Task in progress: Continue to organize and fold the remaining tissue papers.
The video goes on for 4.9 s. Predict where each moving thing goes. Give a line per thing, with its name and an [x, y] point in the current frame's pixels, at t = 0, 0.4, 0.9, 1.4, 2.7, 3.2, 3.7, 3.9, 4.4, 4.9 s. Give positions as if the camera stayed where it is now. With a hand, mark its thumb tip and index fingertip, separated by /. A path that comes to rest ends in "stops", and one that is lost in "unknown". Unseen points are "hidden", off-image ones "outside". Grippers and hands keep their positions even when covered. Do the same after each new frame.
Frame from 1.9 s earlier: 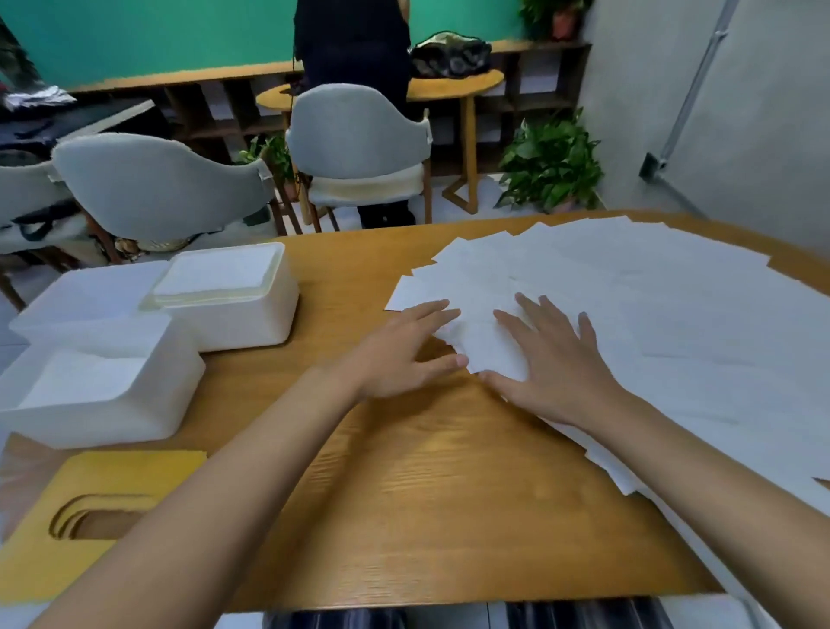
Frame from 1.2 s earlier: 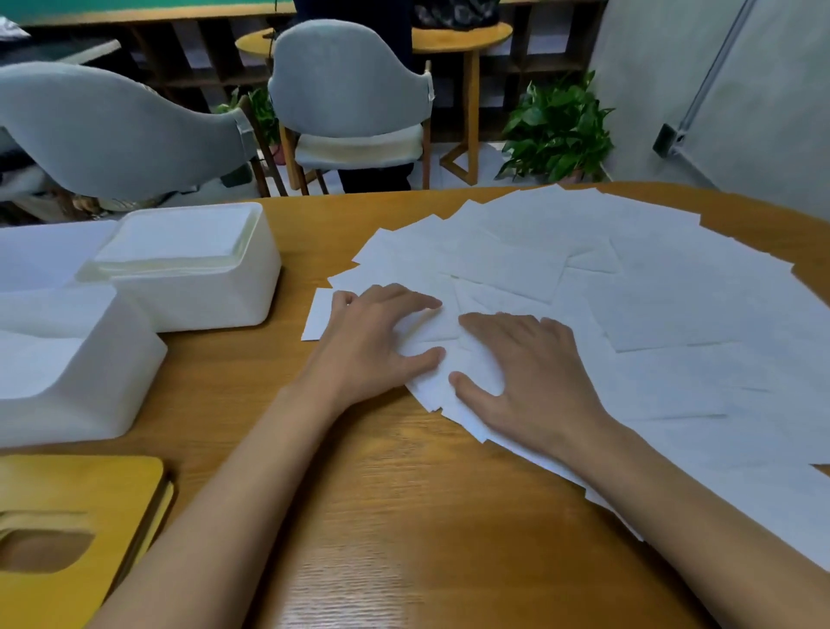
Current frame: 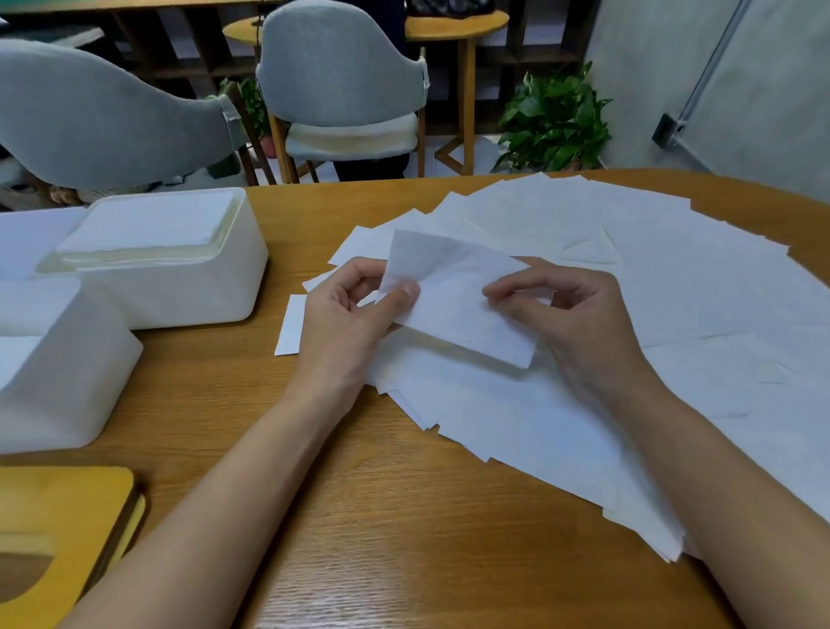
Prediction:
stack of folded white tissues: [456, 296] [483, 277] [485, 285] [460, 311] [487, 290] [486, 282] [459, 320] [460, 319] [465, 321] [477, 298]
folded white tissue: hidden hidden hidden [457, 378] [458, 352] [444, 314] [460, 319] [460, 318] hidden hidden
left hand: [410, 288]/[405, 281] [445, 317]/[415, 296] [486, 369]/[491, 362] [411, 287]/[406, 272] [445, 343]/[442, 342] [461, 324]/[443, 268] [432, 306]/[414, 252] [435, 309]/[417, 255] [440, 294]/[410, 241] [439, 349]/[426, 299]
right hand: [496, 303]/[492, 291] [527, 284]/[504, 263] [526, 286]/[501, 271] [492, 298]/[485, 281] [521, 296]/[494, 267] [481, 306]/[480, 298] [493, 300]/[482, 289] [487, 305]/[482, 281] [489, 304]/[508, 226] [515, 299]/[490, 280]

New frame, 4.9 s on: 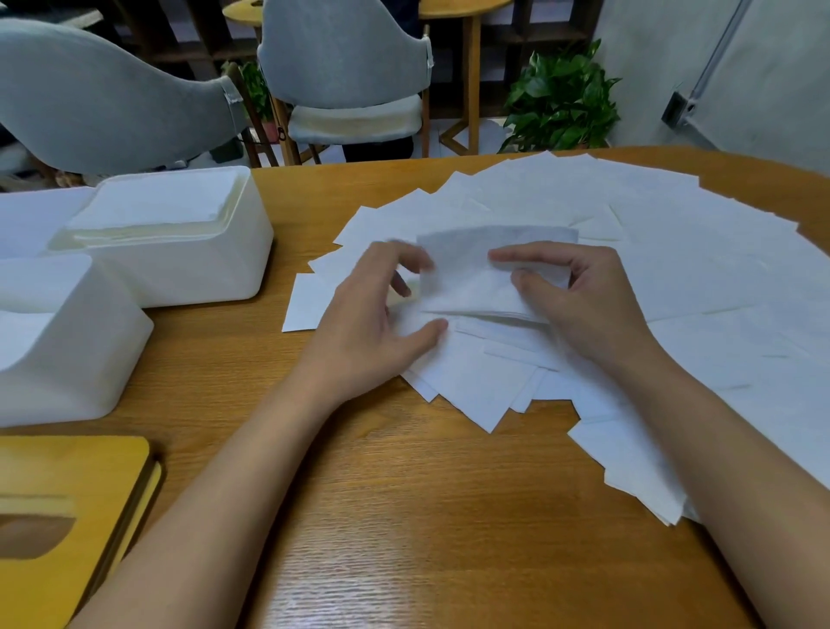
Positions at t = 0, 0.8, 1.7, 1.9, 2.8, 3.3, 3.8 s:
stack of folded white tissues: [482, 272] [479, 274] [512, 282] [455, 305] [457, 307] [487, 270] [486, 276]
folded white tissue: [473, 376] [474, 355] [446, 294] [440, 305] hidden hidden hidden
left hand: [444, 324]/[431, 274] [451, 340]/[453, 343] [428, 295]/[414, 251] [420, 289]/[400, 247] [423, 280]/[400, 234] [416, 318]/[397, 268] [397, 315]/[396, 289]
right hand: [520, 274]/[495, 255] [514, 280]/[490, 262] [503, 270]/[501, 266] [483, 294]/[475, 257] [487, 292]/[488, 228] [528, 275]/[501, 253] [529, 278]/[499, 257]

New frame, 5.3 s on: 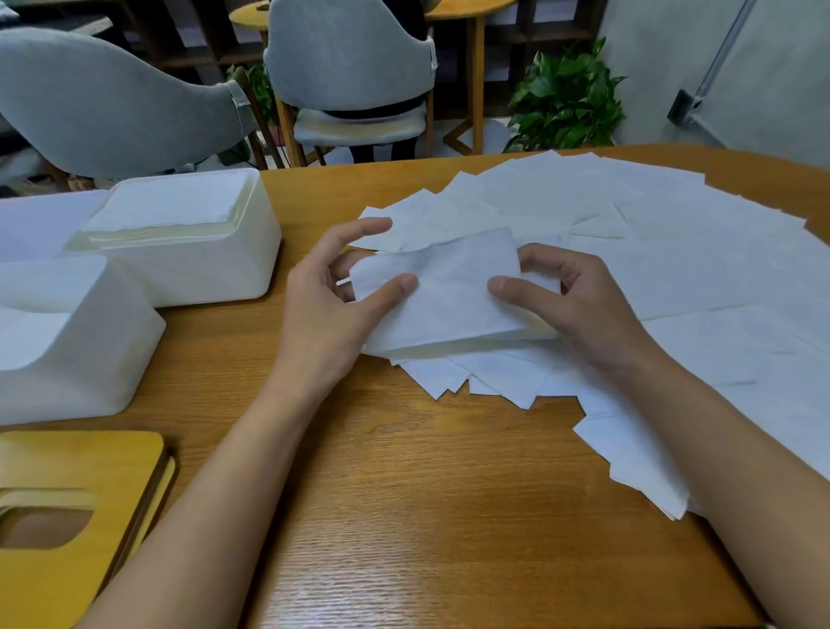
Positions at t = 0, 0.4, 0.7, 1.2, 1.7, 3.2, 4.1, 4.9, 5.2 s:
stack of folded white tissues: [469, 298] [456, 304] [459, 304] [469, 275] [496, 260] [477, 251] [471, 288] [493, 263] [478, 262]
folded white tissue: [444, 292] [456, 304] hidden hidden hidden hidden hidden hidden hidden
folded white tissue: hidden hidden hidden hidden [452, 351] [468, 286] [471, 288] hidden hidden
folded white tissue: hidden hidden hidden hidden hidden hidden hidden [439, 347] [442, 327]
left hand: [416, 279]/[391, 227] [433, 292]/[407, 238] [429, 285]/[405, 239] [424, 286]/[387, 235] [464, 367]/[463, 323] [437, 303]/[437, 306] [425, 278]/[405, 242] [445, 349]/[446, 341] [424, 310]/[431, 308]
right hand: [495, 282]/[488, 276] [482, 292]/[475, 268] [482, 288]/[485, 221] [506, 283]/[485, 256] [531, 271]/[512, 239] [506, 271]/[503, 265] [510, 257]/[523, 200] [527, 271]/[506, 255] [502, 267]/[486, 263]

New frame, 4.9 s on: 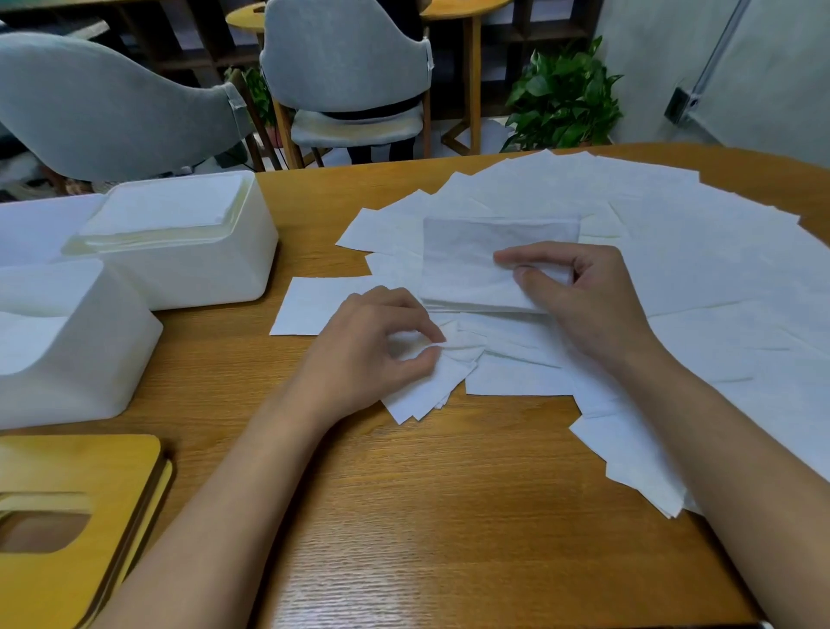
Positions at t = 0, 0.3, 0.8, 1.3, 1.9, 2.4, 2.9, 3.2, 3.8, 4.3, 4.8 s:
stack of folded white tissues: [488, 263] [472, 263] [457, 299] [450, 301] [485, 254] [485, 256] [485, 245] [475, 254] [484, 219] [488, 292] [445, 322]
folded white tissue: [434, 348] [437, 327] [444, 306] [450, 301] hidden hidden hidden hidden hidden hidden hidden
folded white tissue: hidden hidden hidden hidden [427, 321] [432, 322] [446, 313] [436, 314] [461, 267] [428, 315] [445, 322]
left hand: [441, 350]/[442, 342] [420, 311]/[426, 309] [413, 282]/[397, 250] [414, 288]/[403, 263] [437, 332]/[409, 252] [432, 323]/[436, 305] [420, 287]/[424, 289] [433, 286]/[440, 273] [420, 278]/[414, 276] [412, 276]/[420, 259] [440, 293]/[428, 256]
right hand: [522, 271]/[501, 255] [497, 268]/[481, 263] [481, 284]/[470, 266] [479, 285]/[495, 214] [522, 270]/[499, 248] [518, 272]/[492, 248] [502, 275]/[491, 243] [458, 310]/[454, 290] [504, 260]/[504, 256] [484, 283]/[473, 278] [464, 307]/[468, 223]

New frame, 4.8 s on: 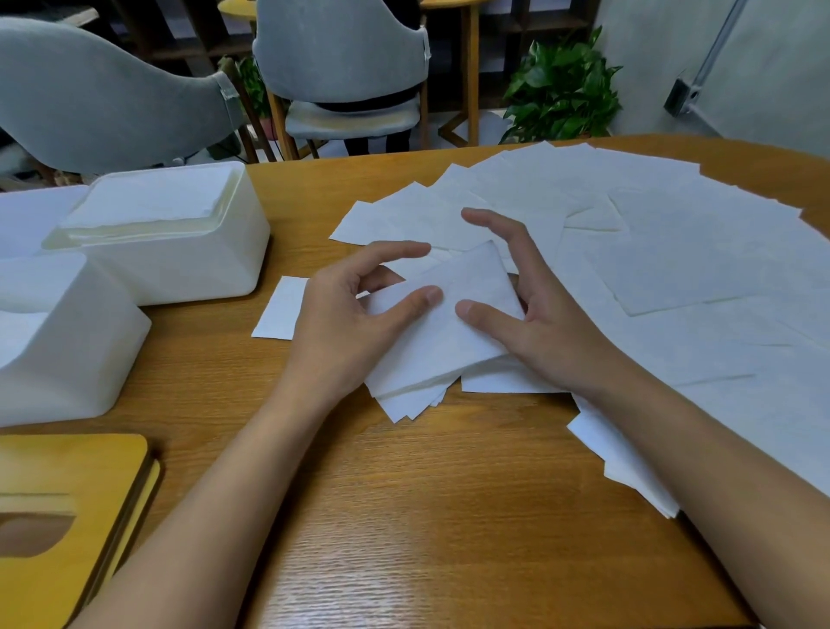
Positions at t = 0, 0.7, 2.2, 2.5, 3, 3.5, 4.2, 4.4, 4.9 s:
stack of folded white tissues: [441, 318] [471, 266] [442, 298] [449, 284] [453, 269] [489, 248] [472, 250] [477, 245] [431, 312]
folded white tissue: hidden hidden hidden hidden hidden [423, 330] [432, 322] [418, 316] [431, 312]
left hand: [436, 288]/[423, 249] [353, 299]/[373, 264] [429, 283]/[401, 224] [419, 267]/[376, 208] [414, 272]/[382, 209] [432, 356]/[430, 289] [424, 299]/[431, 288] [415, 285]/[407, 263] [427, 291]/[411, 259]
right hand: [460, 303]/[465, 215] [507, 274]/[480, 258] [465, 286]/[454, 249] [478, 271]/[494, 189] [486, 283]/[465, 264] [522, 261]/[500, 236] [506, 248]/[479, 246] [472, 278]/[461, 274] [452, 305]/[439, 247]

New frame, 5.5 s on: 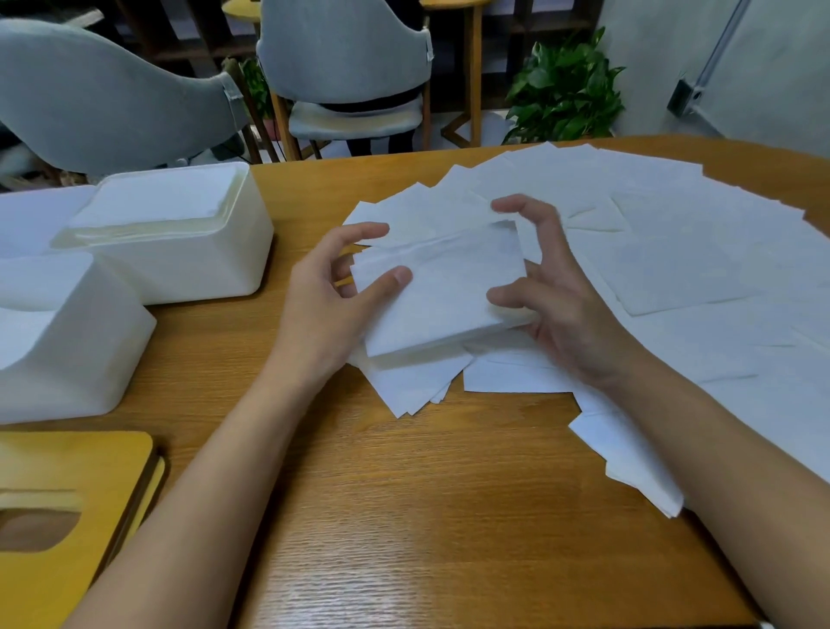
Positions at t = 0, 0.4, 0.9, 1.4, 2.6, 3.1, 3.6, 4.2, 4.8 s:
stack of folded white tissues: [444, 288] [478, 256] [486, 255] [461, 250] [448, 283] [450, 282] [486, 256] [474, 295] [440, 314]
folded white tissue: hidden [418, 356] [420, 353] [434, 318] [448, 283] hidden hidden hidden hidden
folded white tissue: hidden hidden hidden [415, 369] [415, 369] [415, 369] [417, 351] [439, 297] [440, 314]
left hand: [405, 267]/[390, 229] [383, 319]/[406, 292] [405, 327]/[417, 315] [415, 297]/[409, 283] [406, 264]/[386, 220] [403, 266]/[379, 219] [399, 328]/[406, 323] [418, 295]/[412, 267] [431, 302]/[420, 261]
right hand: [494, 291]/[488, 216] [521, 275]/[494, 240] [527, 272]/[498, 238] [501, 256]/[468, 261] [486, 283]/[484, 235] [486, 290]/[457, 275] [524, 264]/[496, 238] [468, 289]/[455, 290] [470, 286]/[445, 249]

